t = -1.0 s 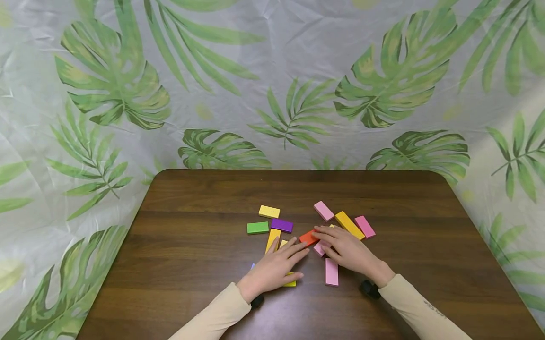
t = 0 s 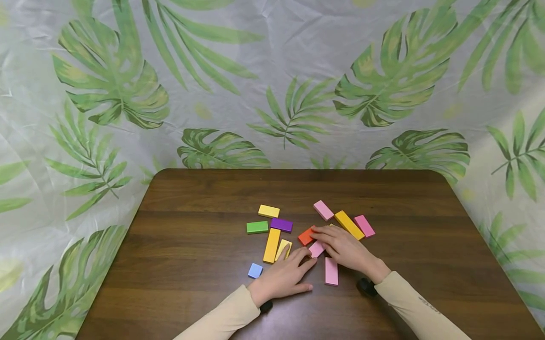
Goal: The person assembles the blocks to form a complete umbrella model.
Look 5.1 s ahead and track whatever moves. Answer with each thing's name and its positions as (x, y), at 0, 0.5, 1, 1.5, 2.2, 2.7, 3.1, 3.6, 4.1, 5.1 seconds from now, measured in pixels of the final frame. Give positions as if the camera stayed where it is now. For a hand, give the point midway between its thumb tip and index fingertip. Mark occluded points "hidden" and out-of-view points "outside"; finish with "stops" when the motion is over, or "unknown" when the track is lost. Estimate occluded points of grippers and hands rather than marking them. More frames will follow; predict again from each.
light pink block: (331, 271) (331, 271) (331, 271) (331, 271) (331, 271) (331, 271) (331, 271) (332, 271) (327, 271) (312, 273)

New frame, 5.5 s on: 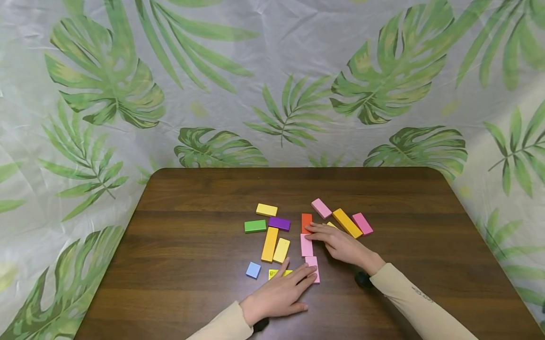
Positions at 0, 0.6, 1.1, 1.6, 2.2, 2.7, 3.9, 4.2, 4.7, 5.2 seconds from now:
light pink block: (321, 208) (321, 208) (321, 208) (321, 208) (321, 208) (321, 206) (327, 196) stops
right hand: (317, 238) (317, 236) (317, 235) (317, 236) (319, 233) (326, 226) (336, 206) (338, 203) (343, 213) (338, 215)

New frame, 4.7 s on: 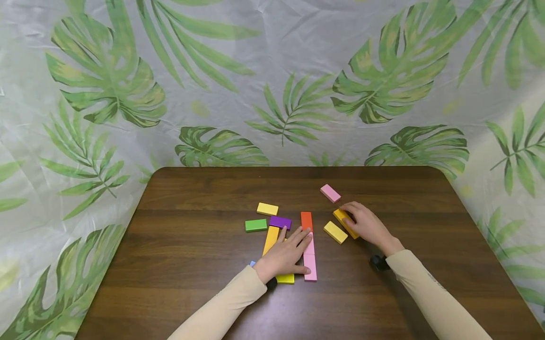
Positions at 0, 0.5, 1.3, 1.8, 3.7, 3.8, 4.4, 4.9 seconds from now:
long orange block: (345, 223) (341, 217) (329, 211) (321, 208) stops
right hand: (344, 213) (339, 214) (328, 209) (319, 207) stops

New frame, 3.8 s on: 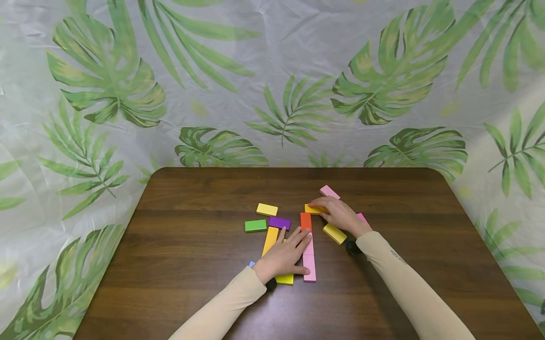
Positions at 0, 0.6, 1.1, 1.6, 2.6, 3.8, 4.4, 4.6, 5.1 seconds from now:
long orange block: (270, 240) (270, 240) (270, 240) (270, 240) (271, 244) (262, 243) (262, 241) (264, 234) (273, 217)
pale yellow block: (267, 209) (267, 209) (267, 209) (264, 208) (256, 205) stops

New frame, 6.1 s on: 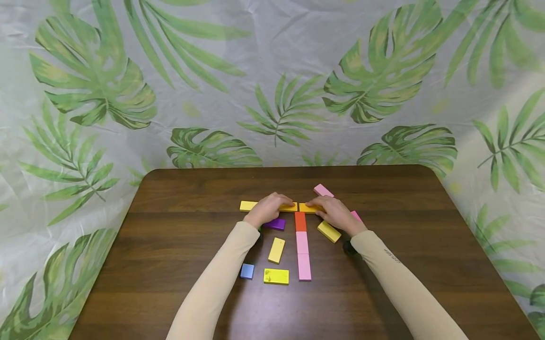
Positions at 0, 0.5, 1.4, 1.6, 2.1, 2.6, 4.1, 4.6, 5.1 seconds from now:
left hand: (289, 205) (291, 206) (300, 215) (305, 221) unknown
right hand: (314, 208) (314, 208) (314, 208) (314, 207) (315, 208) (315, 208) (324, 197) (332, 196) (336, 199)

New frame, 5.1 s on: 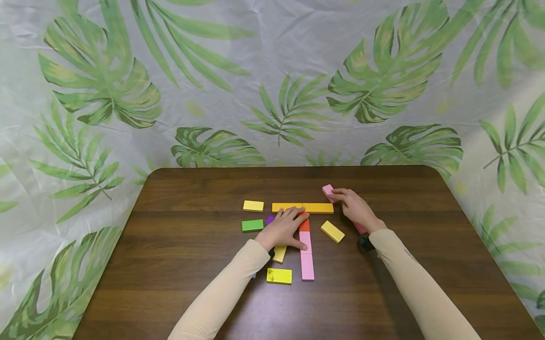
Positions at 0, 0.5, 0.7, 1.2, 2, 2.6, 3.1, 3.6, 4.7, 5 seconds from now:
dark pink block: (360, 229) (360, 229) (360, 229) (360, 229) (360, 229) (360, 229) (357, 220) (360, 221) (349, 198) (344, 191)
right hand: (339, 198) (342, 201) (342, 203) (342, 203) (343, 201) (351, 206) (354, 213) (356, 217) (349, 195) (344, 190)

